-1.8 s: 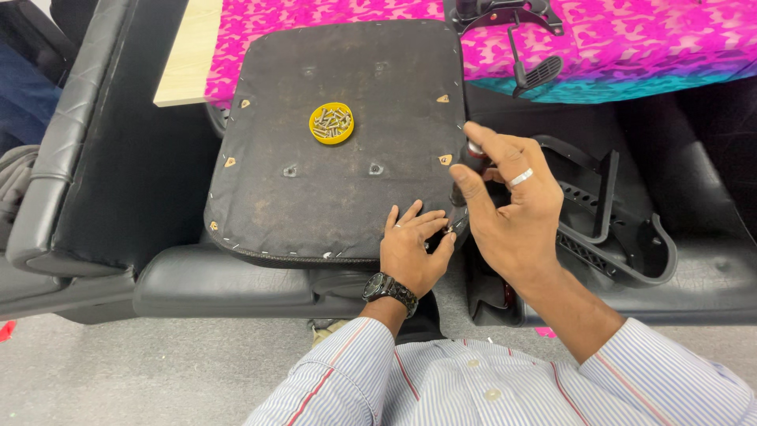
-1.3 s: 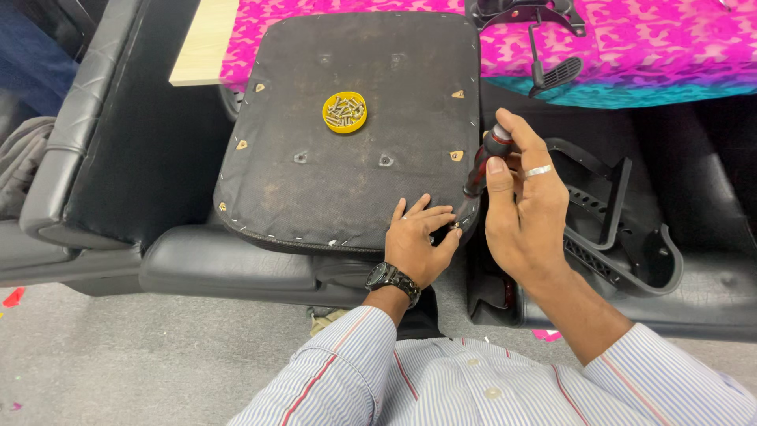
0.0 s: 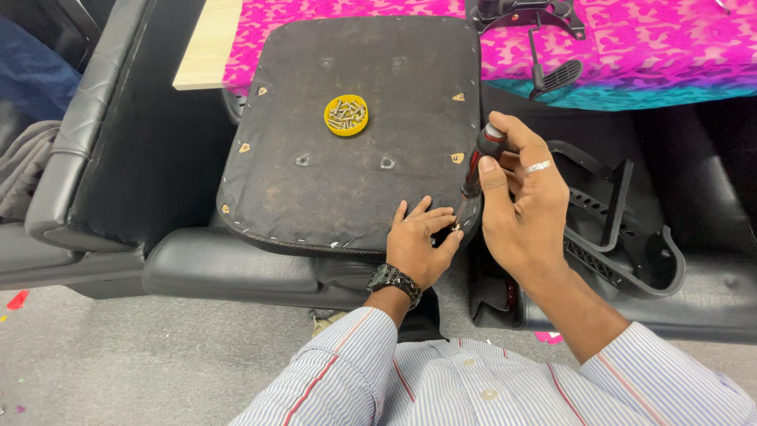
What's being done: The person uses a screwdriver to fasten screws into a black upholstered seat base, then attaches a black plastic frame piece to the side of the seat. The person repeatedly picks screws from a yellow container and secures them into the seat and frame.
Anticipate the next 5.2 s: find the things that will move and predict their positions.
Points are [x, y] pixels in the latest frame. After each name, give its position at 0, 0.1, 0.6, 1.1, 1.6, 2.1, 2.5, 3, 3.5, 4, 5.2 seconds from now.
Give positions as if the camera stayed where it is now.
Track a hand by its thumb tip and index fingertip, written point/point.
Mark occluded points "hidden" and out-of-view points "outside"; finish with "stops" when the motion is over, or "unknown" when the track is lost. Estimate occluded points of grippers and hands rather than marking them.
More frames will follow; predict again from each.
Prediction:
red and black screwdriver: [475, 169] [474, 170] [471, 167] [471, 168] [469, 177] [465, 177] [470, 180] [462, 173] [469, 178] [466, 177] [440, 177]
right hand: [478, 164]/[496, 122] [469, 162]/[489, 121] [455, 159]/[475, 122] [462, 163]/[477, 119] [458, 166]/[475, 123] [450, 177]/[468, 131] [456, 165]/[477, 128] [451, 161]/[472, 119] [455, 166]/[481, 126] [450, 165]/[475, 126] [433, 166]/[440, 118]

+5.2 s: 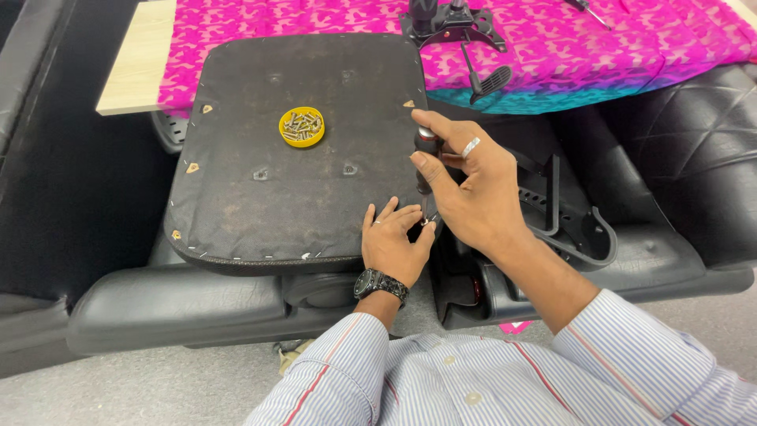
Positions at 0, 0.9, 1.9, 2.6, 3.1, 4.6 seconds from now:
red and black screwdriver: [425, 168] [437, 166] [454, 160] [457, 167] [463, 158] [449, 151]
right hand: [416, 158]/[420, 112] [422, 161]/[433, 117] [448, 143]/[460, 105] [441, 154]/[463, 112] [452, 149]/[470, 108] [452, 136]/[457, 93]

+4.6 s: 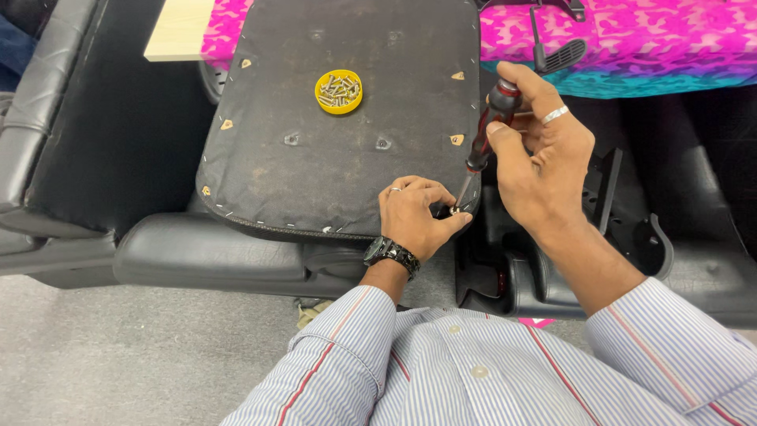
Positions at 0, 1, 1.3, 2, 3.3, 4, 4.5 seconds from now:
red and black screwdriver: [484, 141] [483, 142] [487, 141] [475, 150] [492, 143] [476, 144] [469, 146]
right hand: [489, 124]/[503, 73] [479, 111]/[495, 71] [457, 129]/[490, 87] [451, 127]/[479, 88] [486, 130]/[509, 70] [474, 135]/[498, 78] [469, 130]/[496, 87]

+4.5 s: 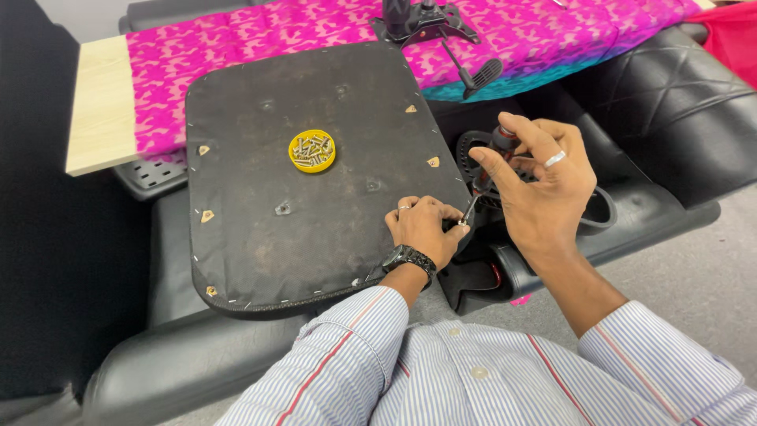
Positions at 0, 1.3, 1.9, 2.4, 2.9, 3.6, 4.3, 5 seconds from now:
red and black screwdriver: [488, 169] [498, 172] [502, 180] [493, 172] [500, 167] [542, 182] [481, 192] [462, 178]
small metal screw: [461, 222] [473, 222] [474, 223] [471, 221] [468, 223] [436, 185] [430, 197] hidden
left hand: [465, 232]/[459, 222] [469, 229]/[470, 221] [471, 230]/[470, 221] [470, 230]/[470, 220] [469, 232]/[461, 226] [438, 191]/[429, 186] [430, 196]/[426, 196] [304, 171]/[301, 174]
right hand: [480, 155]/[502, 114] [502, 150]/[521, 113] [510, 160]/[536, 124] [492, 157]/[517, 114] [508, 143]/[535, 101] [511, 154]/[530, 125] [444, 202]/[435, 186] [431, 185]/[430, 176]

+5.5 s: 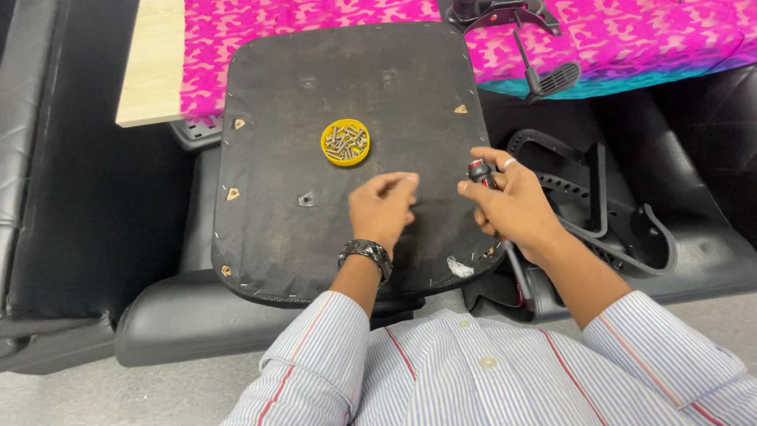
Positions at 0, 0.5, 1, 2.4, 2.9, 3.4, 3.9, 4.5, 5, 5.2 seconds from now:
red and black screwdriver: [487, 192] [464, 199] [482, 204] [509, 153] [533, 168] [535, 162] [495, 175] [396, 222] [382, 251] [374, 250]
black plastic armrest frame: [568, 185] [568, 185] [568, 185] [563, 192] [557, 181] [566, 156] [525, 180] [498, 215] [469, 197] [469, 195]
left hand: [414, 175]/[412, 176] [451, 185]/[452, 224] [470, 194]/[478, 232] [530, 162]/[517, 178] [551, 179]/[538, 192] [553, 175]/[541, 187] [520, 186]/[509, 200] [430, 232]/[419, 251] [416, 264]/[404, 282] [409, 261]/[399, 279]
right hand: [466, 186]/[473, 160] [482, 160]/[488, 149] [503, 169]/[510, 157] [569, 237]/[576, 247] [568, 237]/[575, 242] [571, 176]/[568, 175] [529, 199]/[522, 207] [500, 267]/[502, 260] [463, 261]/[479, 259] [469, 263]/[491, 274]

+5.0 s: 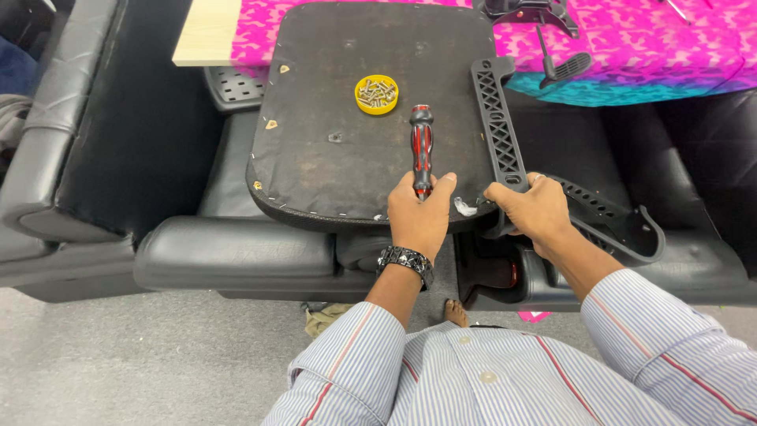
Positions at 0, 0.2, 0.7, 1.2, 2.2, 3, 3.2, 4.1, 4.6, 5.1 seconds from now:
red and black screwdriver: [422, 164] [416, 163] [439, 159] [456, 159] [449, 160] [442, 160] [445, 158] [469, 171] [488, 174] [481, 168]
left hand: [450, 177]/[438, 194] [444, 174]/[433, 192] [465, 173]/[452, 188] [492, 186]/[467, 187] [483, 186]/[461, 188] [475, 183]/[457, 183] [476, 182]/[458, 183] [505, 212]/[465, 204] [513, 224]/[476, 204] [520, 213]/[481, 196]
right hand: [488, 193]/[502, 196] [493, 198]/[512, 210] [489, 211]/[516, 209] [498, 199]/[514, 204] [503, 143]/[474, 176] [500, 146]/[479, 168] [501, 145]/[478, 169] [504, 153]/[485, 172] [505, 167]/[489, 172] [488, 197]/[492, 173]

